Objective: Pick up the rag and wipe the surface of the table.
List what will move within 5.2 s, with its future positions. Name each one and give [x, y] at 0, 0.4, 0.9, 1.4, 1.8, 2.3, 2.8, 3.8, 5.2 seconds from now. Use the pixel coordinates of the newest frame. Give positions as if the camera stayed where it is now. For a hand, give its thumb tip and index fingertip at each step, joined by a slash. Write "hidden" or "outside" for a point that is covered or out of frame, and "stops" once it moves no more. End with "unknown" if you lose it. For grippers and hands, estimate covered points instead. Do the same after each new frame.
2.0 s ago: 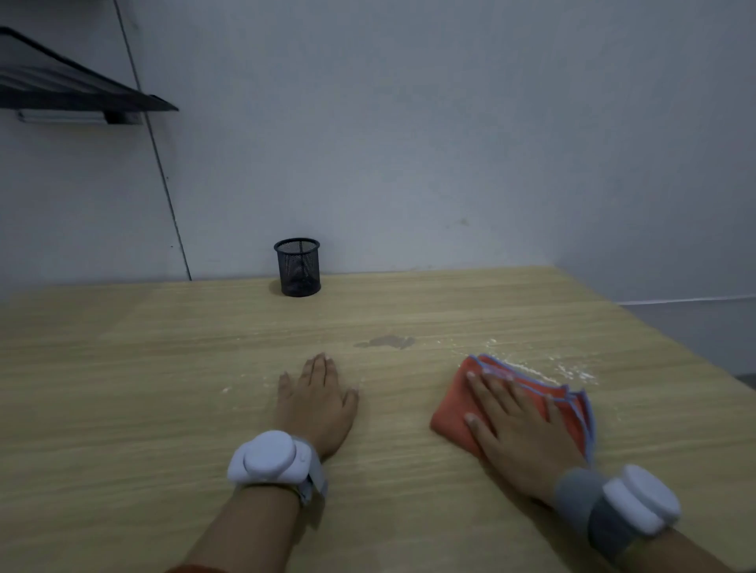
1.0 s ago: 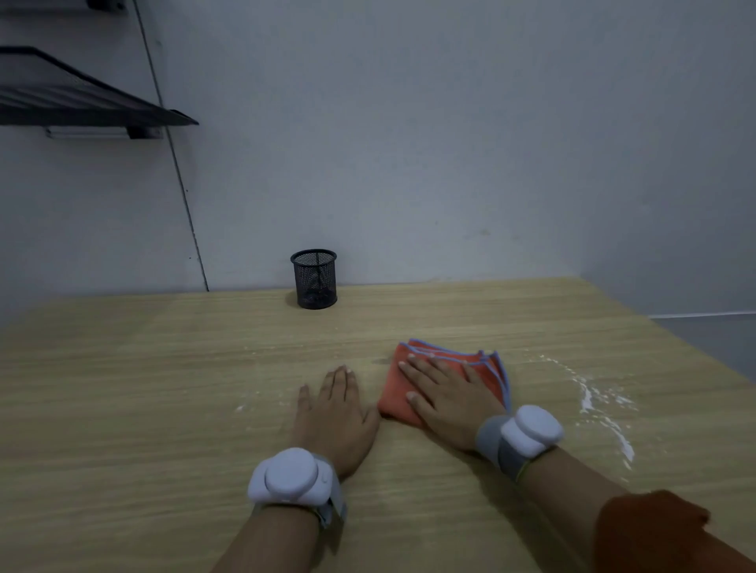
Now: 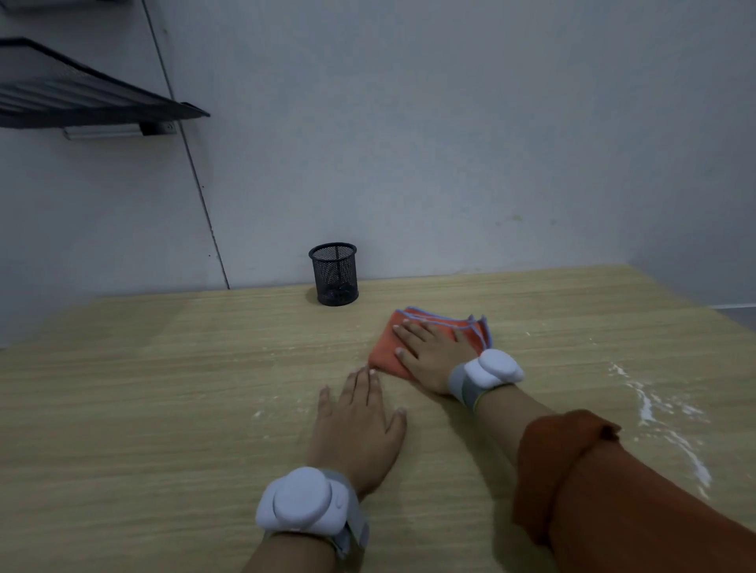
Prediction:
orange rag with blue trim: [431, 346] [543, 334] [541, 482] [627, 469] outside [681, 525] [740, 429] [675, 395] outside
left hand: [398, 403]/[371, 363] [399, 403]/[372, 364] [400, 404]/[373, 367] [399, 404]/[375, 368] [400, 405]/[374, 368] [497, 401]/[468, 360] [512, 399]/[478, 360] [510, 377]/[478, 343] [506, 377]/[475, 344]
right hand: [400, 347]/[399, 322] [506, 329]/[519, 313] [490, 501]/[462, 437] [566, 488]/[544, 429] [684, 508]/[656, 437] [618, 537]/[573, 449] [660, 412]/[662, 373] [609, 384]/[605, 349] outside/[755, 412]

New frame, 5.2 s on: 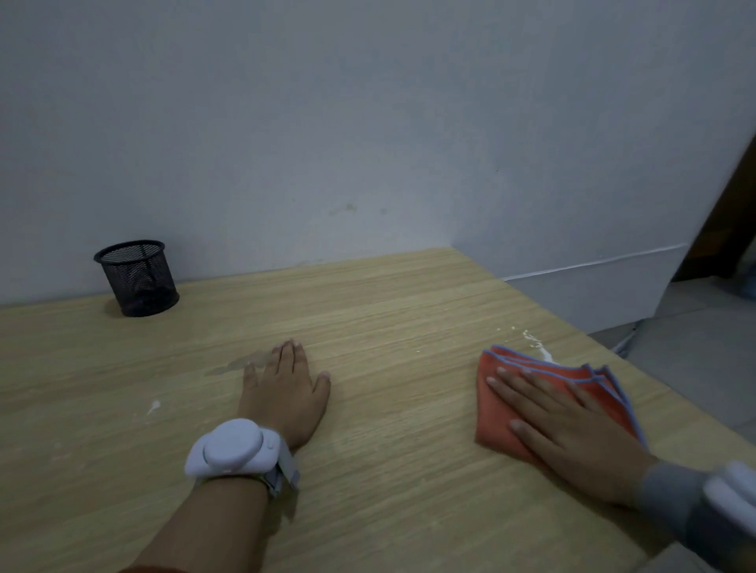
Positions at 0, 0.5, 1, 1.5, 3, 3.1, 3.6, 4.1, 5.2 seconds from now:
orange rag with blue trim: [553, 408] [554, 327] [479, 361] [527, 319] [518, 338] [485, 350] [476, 336] [462, 335] [508, 395]
right hand: [511, 411]/[499, 362] [519, 324]/[522, 303] [437, 364]/[428, 329] [493, 315]/[496, 297] [476, 339]/[470, 313] [447, 353]/[437, 323] [448, 335]/[440, 309] [426, 334]/[424, 309] [476, 399]/[459, 358]

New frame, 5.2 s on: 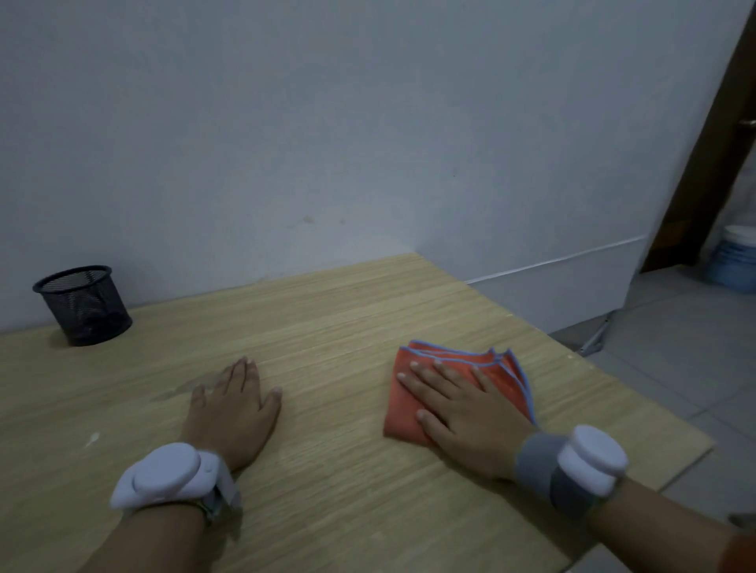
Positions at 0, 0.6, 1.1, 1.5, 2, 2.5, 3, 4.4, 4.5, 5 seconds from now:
orange rag with blue trim: [458, 396] [527, 363] [562, 361] [499, 319] [471, 323] [438, 399] [431, 337] [340, 351] [306, 356] [212, 415]
left hand: [276, 382]/[252, 355] [274, 382]/[251, 354] [273, 382]/[251, 356] [274, 381]/[251, 351] [275, 382]/[251, 351] [275, 382]/[251, 353] [274, 381]/[252, 352] [395, 336]/[372, 312] [366, 337]/[343, 314] [293, 378]/[266, 349]
right hand: [427, 403]/[411, 363] [488, 367]/[477, 334] [524, 357]/[516, 328] [473, 313]/[471, 293] [436, 329]/[428, 306] [405, 420]/[377, 381] [389, 343]/[384, 318] [456, 344]/[449, 321] stops

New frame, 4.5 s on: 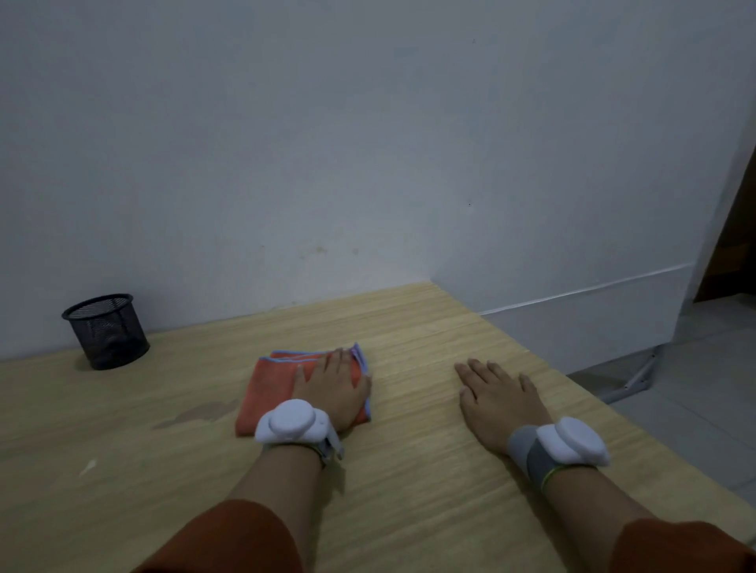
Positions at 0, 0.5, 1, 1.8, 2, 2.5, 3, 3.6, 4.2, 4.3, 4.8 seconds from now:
orange rag with blue trim: [307, 389] [206, 447] [358, 394] [173, 451] [253, 492] [340, 503] outside [345, 524] outside outside [165, 498]
left hand: [368, 371]/[348, 345] [288, 412]/[266, 381] [412, 381]/[391, 354] [250, 423]/[235, 397] [332, 466]/[311, 417] [399, 478]/[364, 426] [236, 511]/[190, 471] [418, 499]/[375, 440] outside outside [245, 451]/[218, 413]

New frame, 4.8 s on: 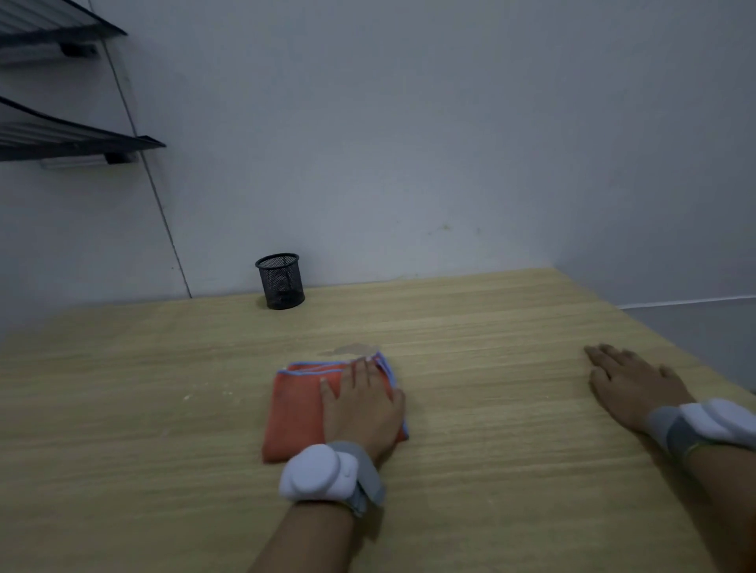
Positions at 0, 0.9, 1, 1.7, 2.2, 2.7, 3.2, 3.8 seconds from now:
orange rag with blue trim: [335, 405] [347, 354] [314, 354] [347, 342] [430, 331] [434, 325] [503, 295] [508, 277]
left hand: [394, 384]/[371, 352] [392, 335]/[374, 317] [365, 338]/[351, 322] [397, 323]/[378, 309] [470, 309]/[448, 297] [436, 341]/[425, 319] [506, 309]/[491, 292] [512, 281]/[502, 281]
right hand: [595, 365]/[588, 340] [497, 357]/[495, 335] [492, 356]/[490, 335] [494, 354]/[492, 332] [499, 347]/[499, 320] [449, 343]/[446, 319] [520, 305]/[512, 290] [526, 285]/[515, 274]

